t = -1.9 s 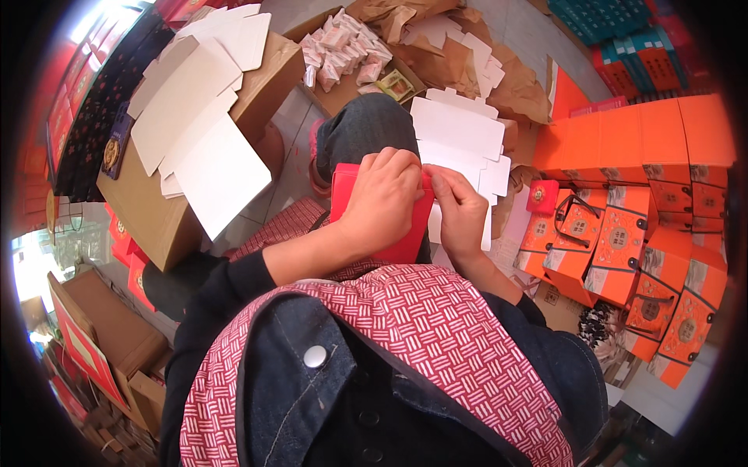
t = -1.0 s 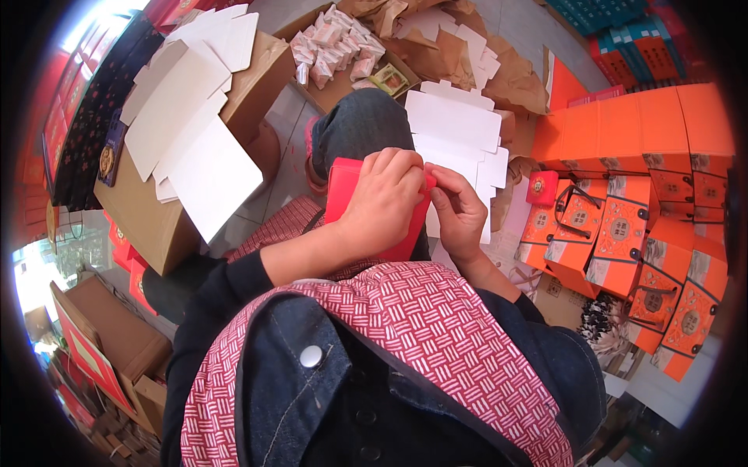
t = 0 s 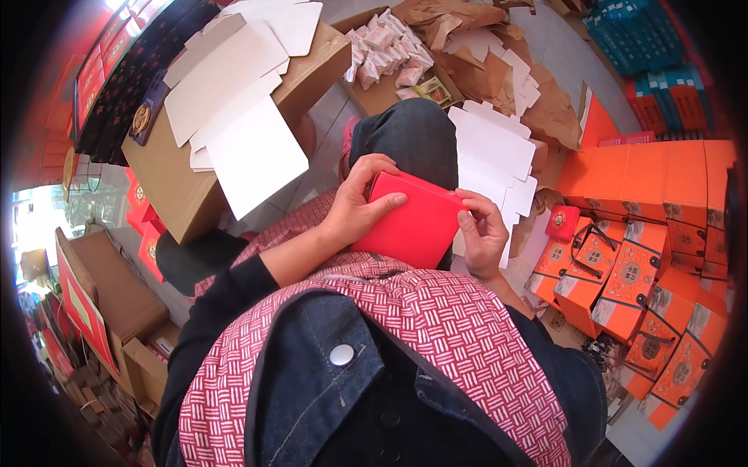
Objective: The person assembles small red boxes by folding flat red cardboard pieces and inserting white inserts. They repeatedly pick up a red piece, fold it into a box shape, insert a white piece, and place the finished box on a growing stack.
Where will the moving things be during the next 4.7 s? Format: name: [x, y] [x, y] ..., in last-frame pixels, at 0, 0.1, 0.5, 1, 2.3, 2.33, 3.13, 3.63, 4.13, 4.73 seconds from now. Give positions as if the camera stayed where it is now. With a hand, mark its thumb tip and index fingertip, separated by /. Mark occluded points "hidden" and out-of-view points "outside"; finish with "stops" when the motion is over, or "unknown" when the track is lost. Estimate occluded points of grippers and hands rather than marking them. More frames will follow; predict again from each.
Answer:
small red gift box: [411, 219] [410, 223] [412, 232] [171, 341] [164, 218] stops
red and white folding box: [234, 114] [234, 114] [234, 114] [234, 114] [234, 114] [234, 114] [258, 115] [226, 113] [231, 115] [215, 125]
left hand: [401, 200]/[395, 172] [402, 200]/[395, 175] [400, 208]/[402, 170] [270, 222]/[212, 165] [200, 195]/[198, 185] [205, 197]/[204, 188] [156, 235]/[149, 219] [236, 203]/[225, 171] [228, 207]/[225, 181] [200, 185]/[176, 152]
right hand: [461, 214]/[464, 202] [460, 215]/[464, 202] [453, 223]/[469, 194] [346, 216]/[373, 81] [195, 205]/[190, 190] [196, 206]/[191, 191] [343, 185]/[284, 147] [252, 234]/[242, 213] [281, 189]/[278, 175] [225, 187]/[244, 170]

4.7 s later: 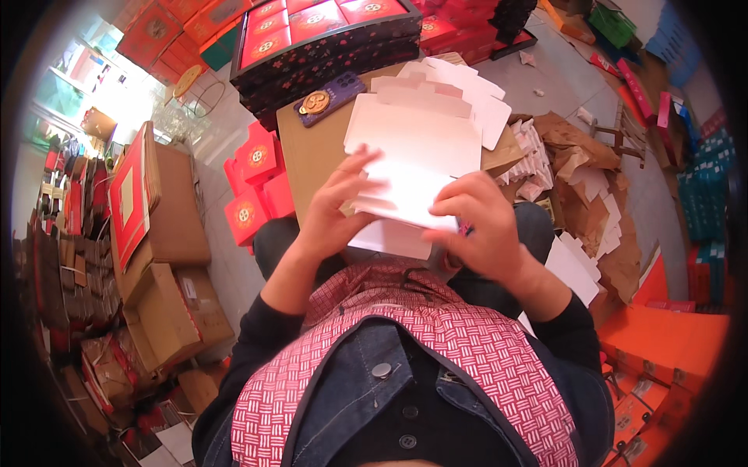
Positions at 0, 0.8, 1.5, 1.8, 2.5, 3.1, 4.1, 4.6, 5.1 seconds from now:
red and white folding box: [411, 169] [455, 247] [455, 247] [460, 259] [457, 258] [458, 258] [456, 260] [457, 262] [417, 200]
left hand: [377, 210]/[375, 171] [444, 241]/[446, 223] [446, 245]/[445, 204] [446, 253]/[445, 225] [454, 243]/[456, 239] [448, 237]/[451, 233] [448, 241]/[450, 238] [449, 243]/[450, 238] [396, 190]/[359, 140]
right hand: [431, 238]/[449, 233] [479, 228]/[459, 215] [482, 238]/[475, 193] [483, 230]/[467, 200] [476, 234]/[461, 205] [492, 252]/[469, 230] [490, 261]/[470, 234] [487, 266]/[466, 240] [474, 196]/[472, 166]

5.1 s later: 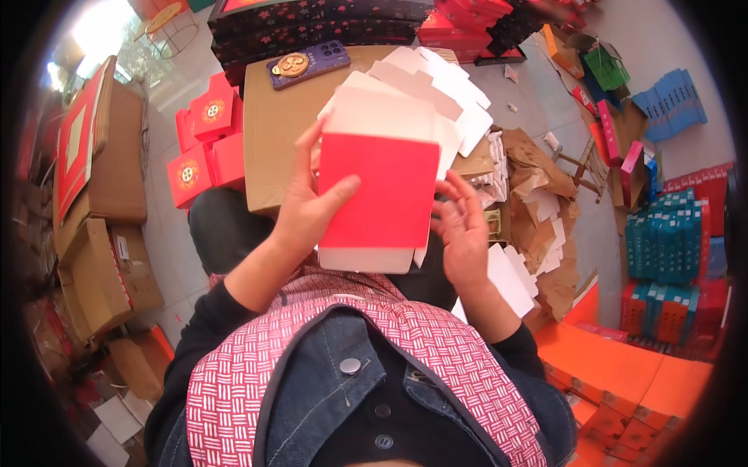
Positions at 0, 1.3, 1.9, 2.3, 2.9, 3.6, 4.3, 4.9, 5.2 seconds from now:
red and white folding box: [376, 193] [426, 258] [423, 257] [425, 258] [429, 261] [427, 266] [427, 267] [423, 270] [423, 263]
left hand: [365, 182]/[333, 119] [414, 217]/[420, 199] [420, 210]/[421, 194] [423, 229]/[415, 188] [424, 225]/[425, 209] [430, 239]/[431, 230] [431, 238]/[427, 232] [457, 247]/[456, 241] [438, 237]/[447, 202]
right hand: [443, 203]/[445, 170] [451, 231]/[437, 207] [447, 219]/[436, 208] [441, 221]/[436, 208] [482, 226]/[472, 216] [464, 236]/[464, 231] [477, 240]/[478, 235] [466, 253]/[470, 245] [464, 261]/[469, 251]

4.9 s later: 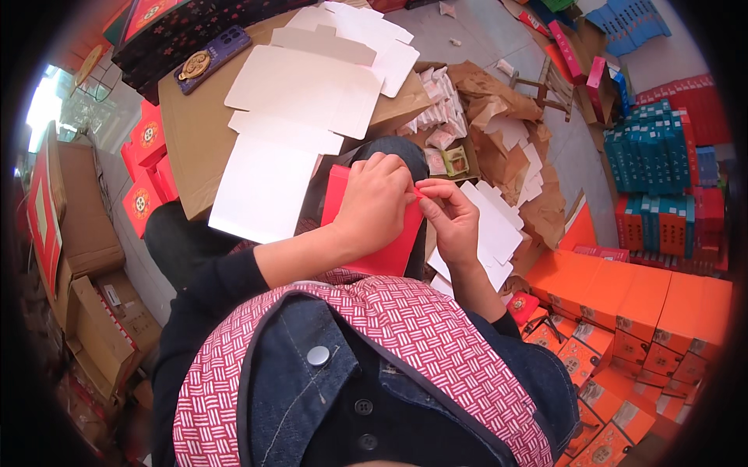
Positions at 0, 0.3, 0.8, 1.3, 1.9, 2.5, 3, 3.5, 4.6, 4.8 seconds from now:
red and white folding box: [376, 231] [372, 224] [374, 231] [309, 139] [279, 133] [280, 89] [245, 109] [250, 117] [248, 116] [256, 120]
white wrapped snack packet: hidden hidden hidden hidden hidden [456, 19] [263, 30] [272, 44] hidden hidden
left hand: [407, 197]/[404, 192] [380, 192]/[380, 151] [369, 203]/[359, 189] [254, 110]/[248, 113] [247, 148]/[245, 134] [252, 140]/[253, 108] [240, 156]/[236, 125] [244, 166]/[242, 131] [223, 127]/[195, 84] [219, 115]/[208, 81]
right hand: [420, 202]/[423, 192] [420, 211]/[423, 199] [431, 209]/[420, 192] [470, 145]/[462, 135] [398, 124]/[407, 129] [465, 23]/[479, 5] [290, 59]/[323, 22] [288, 48]/[302, 7] [273, 100]/[285, 54] [284, 87]/[294, 56]

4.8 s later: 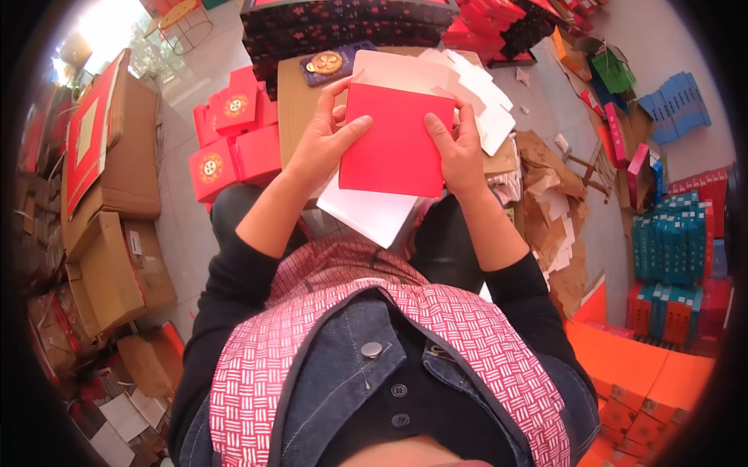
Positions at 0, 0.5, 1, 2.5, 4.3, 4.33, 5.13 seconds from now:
red and white folding box: [395, 138] [431, 258] [448, 267] [443, 258] [456, 265] [457, 265] [448, 265]
left hand: [368, 120]/[357, 84] [404, 202]/[420, 215] [421, 214]/[436, 218] [428, 237]/[424, 206] [481, 241]/[480, 234] [481, 241]/[479, 234] [452, 248]/[444, 225]
right hand: [429, 121]/[438, 97] [491, 234]/[473, 228] [460, 221]/[454, 215] [465, 191]/[450, 189] [493, 243]/[491, 227] [491, 245]/[491, 227] [491, 260]/[488, 242]

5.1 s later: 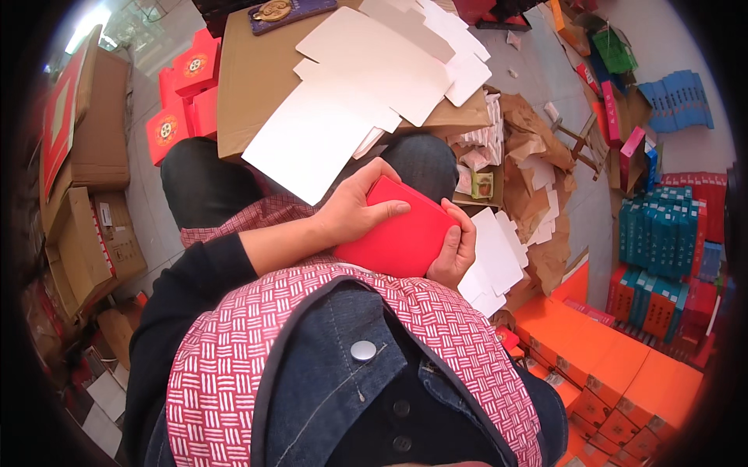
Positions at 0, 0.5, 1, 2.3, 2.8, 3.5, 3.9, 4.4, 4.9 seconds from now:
red and white folding box: [397, 231] [316, 142] [127, 135] [204, 103] stops
flat red and white box blank: [351, 93] [351, 93] [351, 93] [365, 101] [368, 106] [362, 98] [357, 96] stops
left hand: [405, 211]/[397, 184] [201, 107]/[259, 75] [132, 154]/[134, 153] [191, 158]/[184, 142] [306, 153]/[318, 140] [306, 163]/[319, 148] [308, 161]/[318, 144] [321, 173]/[318, 125] [317, 120]/[315, 106]
right hand: [453, 229]/[451, 207] [359, 136]/[364, 93] [252, 99]/[258, 76] [368, 174]/[355, 151] [402, 201]/[395, 178] [376, 223]/[371, 204] [347, 220]/[361, 200] [366, 183]/[389, 186] [343, 226]/[359, 223]

